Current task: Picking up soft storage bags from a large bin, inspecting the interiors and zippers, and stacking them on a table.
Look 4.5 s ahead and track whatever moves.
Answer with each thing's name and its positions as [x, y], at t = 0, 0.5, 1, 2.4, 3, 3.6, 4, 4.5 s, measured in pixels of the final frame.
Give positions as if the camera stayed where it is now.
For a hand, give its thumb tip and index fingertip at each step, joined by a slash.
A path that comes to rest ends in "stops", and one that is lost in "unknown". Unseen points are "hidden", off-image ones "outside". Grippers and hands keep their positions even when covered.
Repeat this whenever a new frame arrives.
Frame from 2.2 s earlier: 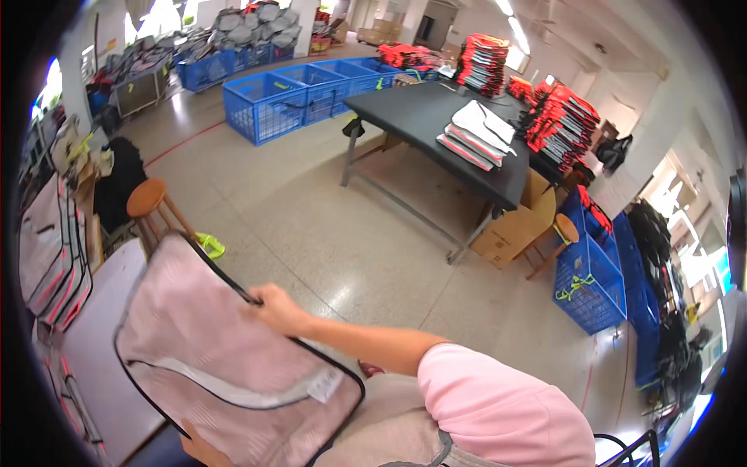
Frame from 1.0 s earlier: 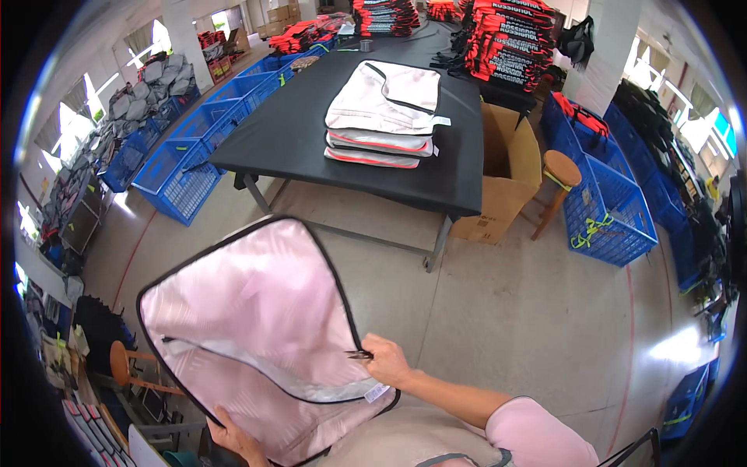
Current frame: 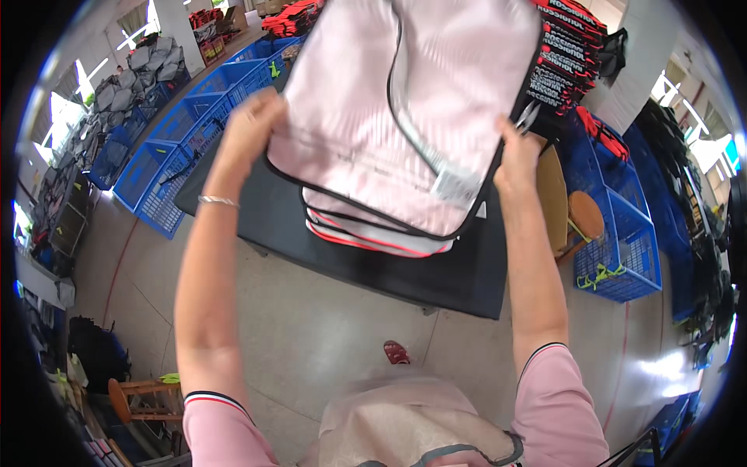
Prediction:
pink storage bag with black trim: [403, 105] [408, 125] [398, 132] hidden hidden hidden hidden hidden
thread snips with orange cord: [526, 118] [485, 148] [479, 155] outside outside outside outside outside
left hand: [287, 104]/[278, 100] [299, 142]/[278, 136] [279, 182]/[278, 180] outside outside outside unknown
right hand: [497, 115]/[495, 112] [465, 145]/[462, 146] [467, 154]/[464, 161] outside outside outside outside outside

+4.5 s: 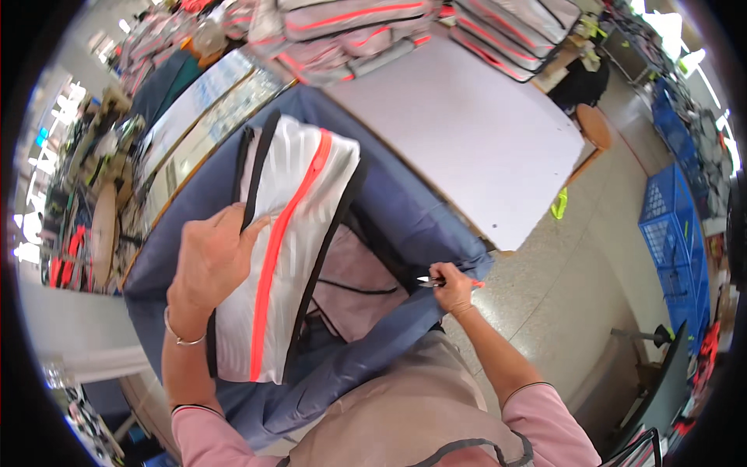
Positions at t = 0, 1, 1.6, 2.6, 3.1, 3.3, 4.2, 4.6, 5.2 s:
pink storage bag with black trim: [286, 245] [502, 171] [500, 173] [499, 145] [489, 140] [491, 132] [480, 159] [487, 167] [490, 185]
thread snips with orange cord: [431, 281] [586, 230] [465, 232] [510, 209] [458, 182] [510, 156] [428, 205] [523, 149] [477, 207]
left hand: [258, 222]/[246, 215] [436, 251]/[453, 233] [408, 276]/[416, 264] [490, 220]/[479, 213] [450, 214]/[446, 199] [441, 215]/[435, 210] [404, 186]/[385, 169] [380, 218]/[378, 194] [416, 193]/[413, 191]
right hand: [439, 278]/[436, 271] [577, 218]/[575, 220] [466, 234]/[476, 224] [506, 225]/[521, 205] [470, 204]/[475, 194] [522, 162]/[521, 152] [440, 203]/[443, 181] [511, 152]/[512, 142] [461, 207]/[465, 198]

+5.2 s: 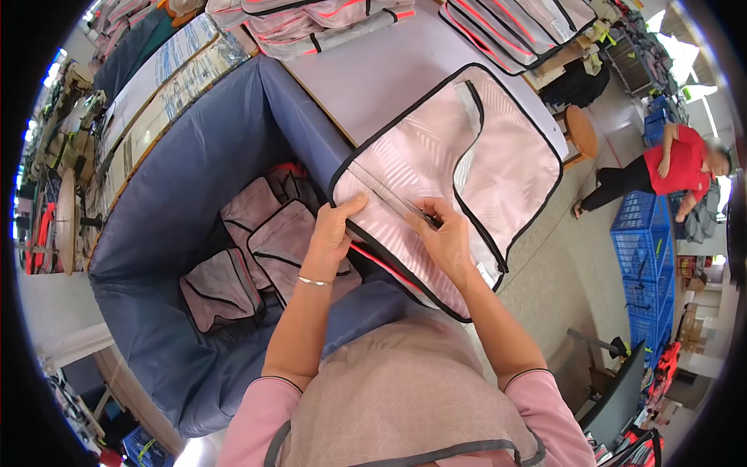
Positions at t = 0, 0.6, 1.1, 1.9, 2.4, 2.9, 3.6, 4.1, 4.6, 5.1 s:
pink storage bag with black trim: [449, 187] [440, 207] [438, 209] [432, 203] [432, 204] [430, 204] [429, 205] [431, 202] [433, 206] [434, 208]
thread snips with orange cord: [428, 217] [403, 246] [401, 246] [417, 218] [451, 243] [421, 255] [418, 247] [396, 229] [410, 221] [448, 278]
left hand: [361, 196]/[361, 190] [370, 247]/[380, 234] [372, 248]/[381, 235] [351, 253]/[352, 247] [385, 258]/[393, 249] [379, 252]/[396, 246] [378, 257]/[388, 247] [362, 244]/[380, 237] [406, 282]/[401, 266] [414, 275]/[420, 261]
right hand: [410, 217]/[416, 206] [407, 256]/[418, 243] [406, 255]/[416, 245] [406, 219]/[414, 215] [431, 239]/[437, 230] [422, 264]/[435, 256] [405, 255]/[422, 239] [381, 240]/[400, 226] [401, 224]/[401, 223] [445, 286]/[460, 278]

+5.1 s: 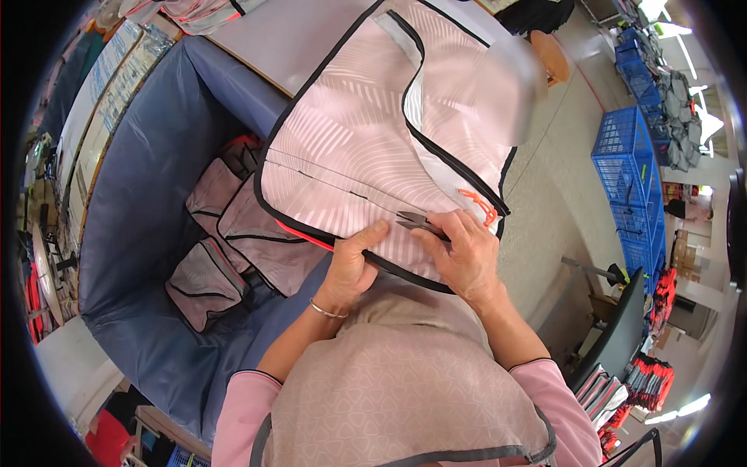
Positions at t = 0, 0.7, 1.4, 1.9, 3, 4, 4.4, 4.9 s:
pink storage bag with black trim: [391, 146] [389, 146] [395, 120] [389, 113] [385, 128] [386, 123] [388, 115] [413, 118]
thread snips with orange cord: [420, 223] [425, 219] [395, 179] [384, 174] [435, 212] [501, 177] [483, 189] [534, 155]
left hand: [382, 225]/[386, 209] [382, 224]/[385, 208] [345, 203]/[347, 190] [362, 217]/[368, 210] [394, 208]/[398, 198] [374, 198]/[383, 191] [218, 146]/[244, 157] [283, 144]/[290, 147]
right hand: [418, 233]/[434, 221] [423, 224]/[438, 217] [383, 192]/[399, 174] [368, 179]/[382, 164] [435, 223]/[451, 212] [486, 167]/[495, 164] [469, 184]/[469, 190] [511, 150]/[509, 148]

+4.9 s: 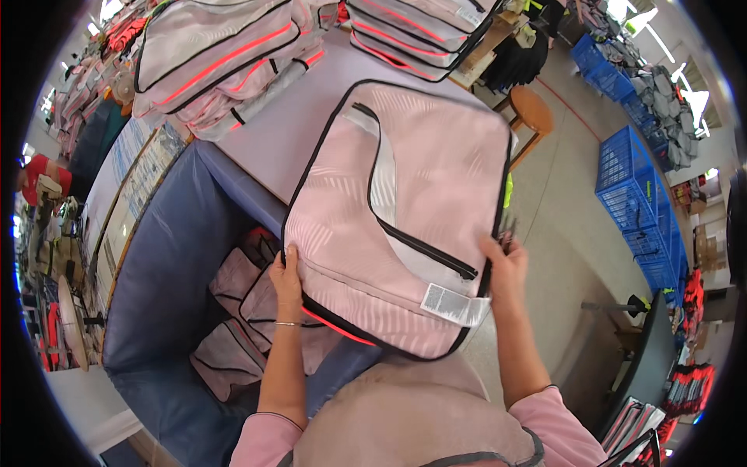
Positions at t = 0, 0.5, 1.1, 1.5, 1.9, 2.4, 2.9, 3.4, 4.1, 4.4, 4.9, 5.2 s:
pink storage bag with black trim: [397, 219] [402, 212] [397, 196] [411, 229] [493, 306] [580, 394] [656, 436] [645, 439] [643, 440] [643, 440] hidden hidden
thread snips with orange cord: [508, 237] [510, 237] [464, 268] [459, 310] [500, 370] [568, 427] outside outside outside outside [614, 424] [589, 384]
left hand: [290, 247]/[299, 247] [294, 241]/[295, 263] [284, 250]/[288, 250] [343, 229]/[345, 222] [444, 254]/[440, 243] [593, 335]/[582, 321] [677, 381]/[679, 372] [663, 398]/[661, 392] unknown
right hand: [485, 237]/[484, 235] [493, 241]/[494, 241] [450, 264]/[448, 266] [451, 311]/[449, 304] [496, 370]/[488, 367] [572, 423]/[564, 420] outside outside outside outside [612, 420]/[608, 418] [581, 382]/[577, 385]

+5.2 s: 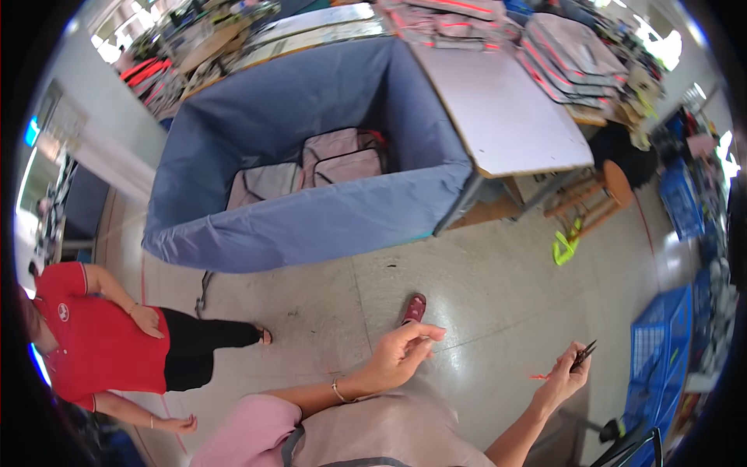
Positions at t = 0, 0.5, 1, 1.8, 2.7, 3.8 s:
pink storage bag with diagonal zipper: [348, 169] [348, 169] [348, 169] [354, 203] [274, 163] [480, 111]
thread snips with orange cord: [582, 355] [503, 156] [488, 143] [519, 145] [486, 146] [569, 227]
left hand: [426, 339]/[437, 330] [393, 215]/[395, 215] [331, 162]/[332, 160] [360, 177]/[358, 166] [225, 147]/[210, 156] [404, 67]/[405, 80]
right hand: [576, 346]/[569, 349] [495, 151]/[498, 155] [488, 144]/[493, 140] [516, 147]/[521, 149] [488, 150]/[491, 140] [564, 220]/[559, 224]

